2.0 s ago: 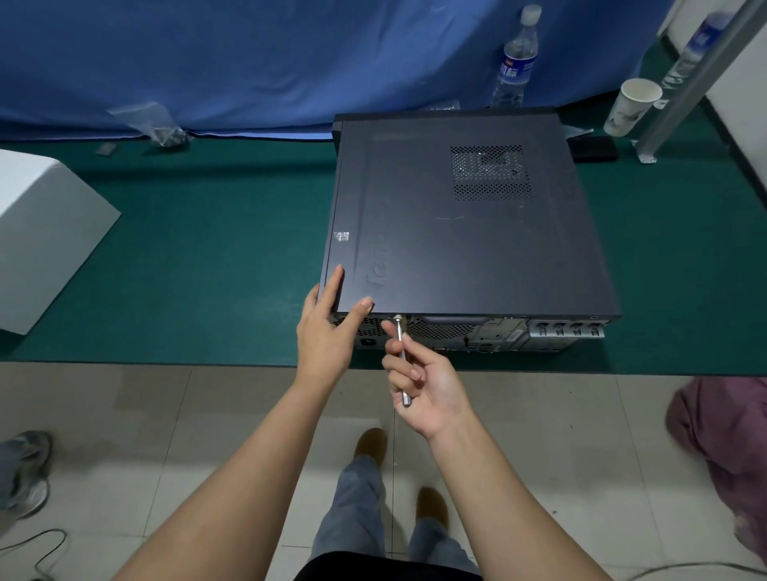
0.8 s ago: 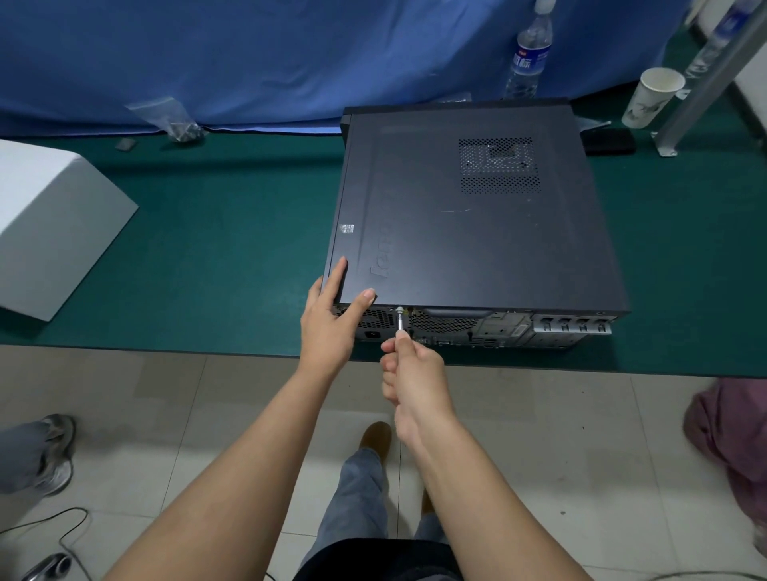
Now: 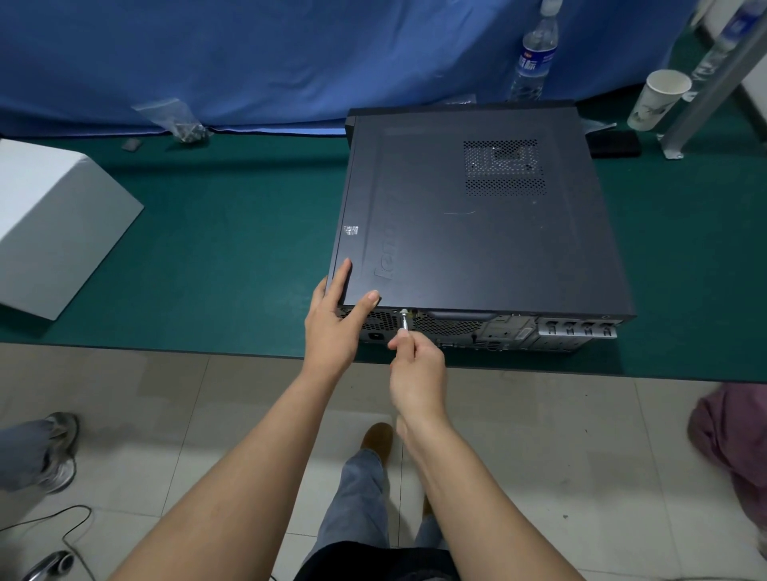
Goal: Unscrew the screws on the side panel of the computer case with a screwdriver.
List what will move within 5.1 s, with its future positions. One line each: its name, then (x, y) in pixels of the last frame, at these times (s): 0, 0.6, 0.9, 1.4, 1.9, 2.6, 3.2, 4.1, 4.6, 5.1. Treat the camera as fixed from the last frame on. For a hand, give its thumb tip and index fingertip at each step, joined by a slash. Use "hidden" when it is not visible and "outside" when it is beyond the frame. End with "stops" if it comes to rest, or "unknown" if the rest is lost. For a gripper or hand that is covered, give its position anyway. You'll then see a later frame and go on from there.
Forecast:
slim silver screwdriver: (405, 326) (406, 338) (406, 330) (406, 344) stops

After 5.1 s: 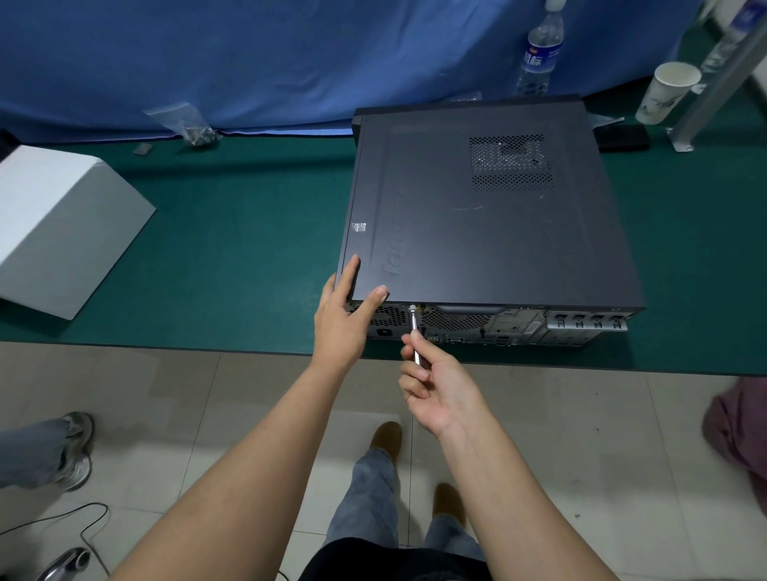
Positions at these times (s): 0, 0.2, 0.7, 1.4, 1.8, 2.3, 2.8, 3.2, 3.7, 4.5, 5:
left hand: (383, 283)/(355, 250) (383, 283)/(355, 250) (383, 283)/(356, 250) (383, 283)/(356, 250) (382, 284)/(356, 251) (339, 309)/(356, 319) (393, 310)/(420, 318) stops

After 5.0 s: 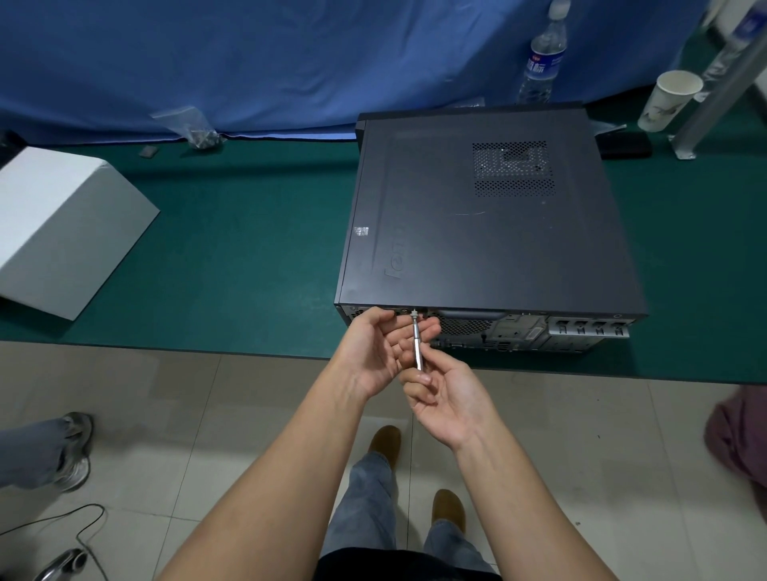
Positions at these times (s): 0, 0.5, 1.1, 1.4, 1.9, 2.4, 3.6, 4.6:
slim silver screwdriver: (417, 349) (419, 347) (451, 348) (512, 278) (622, 187) (657, 159) (655, 155) (442, 315)
small silver screw: (413, 314) (415, 314) (413, 315) (464, 285) hidden hidden (614, 179) (614, 179)
left hand: (399, 315)/(423, 320) (416, 319)/(433, 324) (418, 323)/(420, 318) (477, 292)/(476, 280) (572, 211)/(574, 187) (600, 141)/(582, 109) (606, 136)/(583, 111) (355, 285)/(346, 281)
right hand: (413, 343)/(398, 345) (408, 338)/(402, 342) (440, 329)/(430, 334) (477, 283)/(479, 284) (590, 199)/(599, 197) (643, 167)/(644, 166) (651, 156)/(644, 161) (447, 324)/(429, 314)

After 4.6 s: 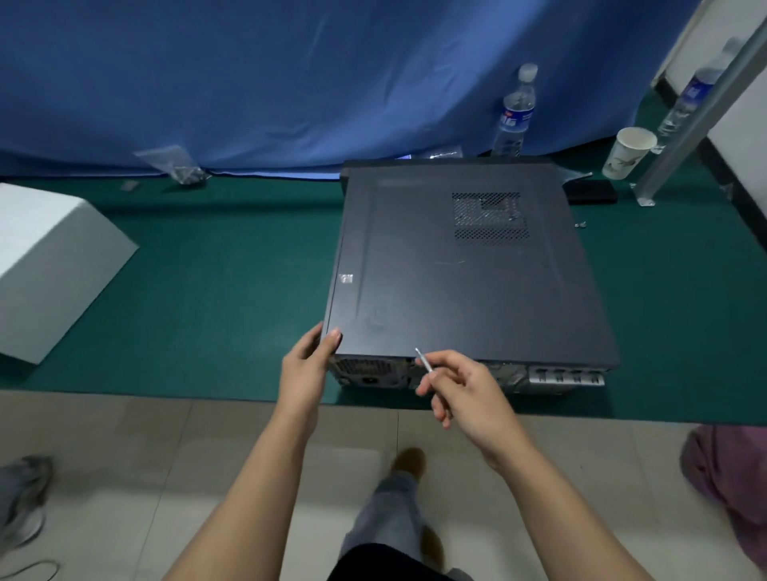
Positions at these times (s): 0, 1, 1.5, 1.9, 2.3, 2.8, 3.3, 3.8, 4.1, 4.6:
slim silver screwdriver: (427, 365) (393, 402) (390, 388) (389, 388) (391, 398) (390, 395) (390, 388) (393, 398) stops
right hand: (432, 375)/(414, 365) (389, 377)/(372, 369) (387, 383)/(368, 380) (390, 382)/(371, 390) (389, 387)/(363, 388) (388, 390)/(370, 392) (388, 388)/(375, 390) (392, 389)/(368, 391) (389, 389)/(373, 397) (384, 388)/(372, 394)

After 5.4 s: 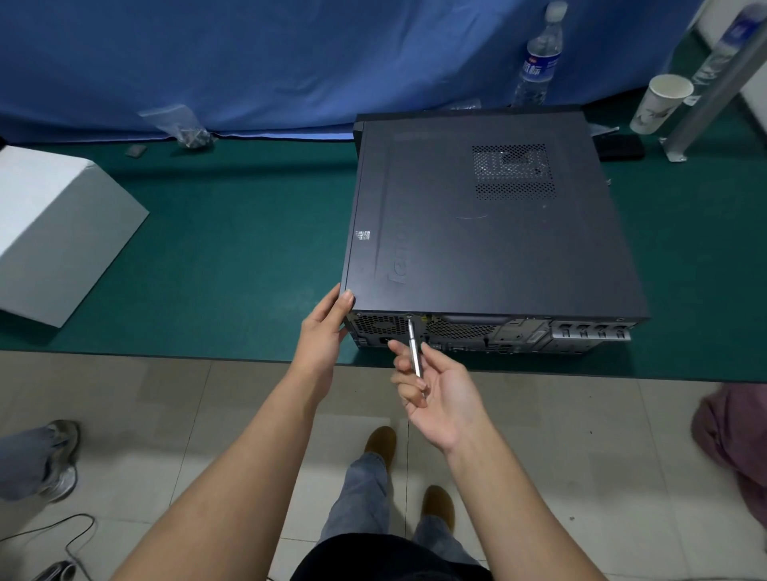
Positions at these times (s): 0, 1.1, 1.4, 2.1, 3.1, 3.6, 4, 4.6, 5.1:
left hand: (351, 292)/(344, 284) (350, 292)/(345, 284) (350, 292)/(344, 284) (330, 304)/(343, 308) (388, 325)/(423, 333) (389, 322)/(426, 327) (393, 323)/(425, 327) (397, 326)/(424, 327) (403, 324)/(420, 324)

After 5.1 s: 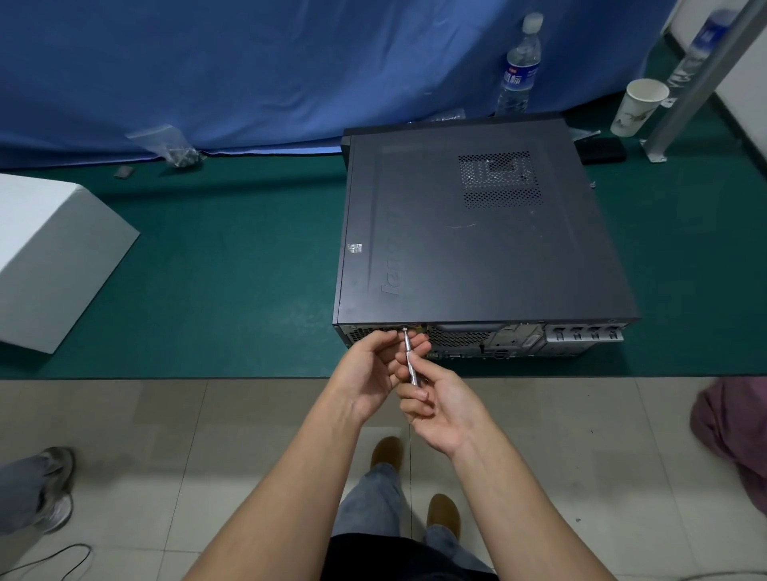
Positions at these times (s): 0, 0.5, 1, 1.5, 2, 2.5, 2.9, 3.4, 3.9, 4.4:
slim silver screwdriver: (411, 361) (410, 361) (413, 363) (441, 353) (511, 275) (610, 192) (642, 161) (609, 180) (628, 167) (579, 178)
small silver screw: (405, 331) (406, 331) (405, 330) (406, 334) (488, 284) (549, 230) (578, 204) (602, 183) stops
left hand: (399, 334)/(416, 333) (401, 334)/(417, 334) (409, 330)/(418, 332) (409, 336)/(414, 335) (487, 289)/(493, 290) (541, 203)/(544, 198) (578, 149)/(560, 119) (582, 143)/(560, 119) (584, 140)/(562, 117) (447, 215)/(424, 178)
right hand: (402, 353)/(393, 357) (402, 353)/(390, 360) (403, 351)/(391, 355) (430, 343)/(417, 350) (489, 284)/(488, 281) (586, 203)/(589, 202) (628, 171)/(629, 172) (606, 182)/(605, 185) (622, 165)/(620, 164) (579, 182)/(575, 172)

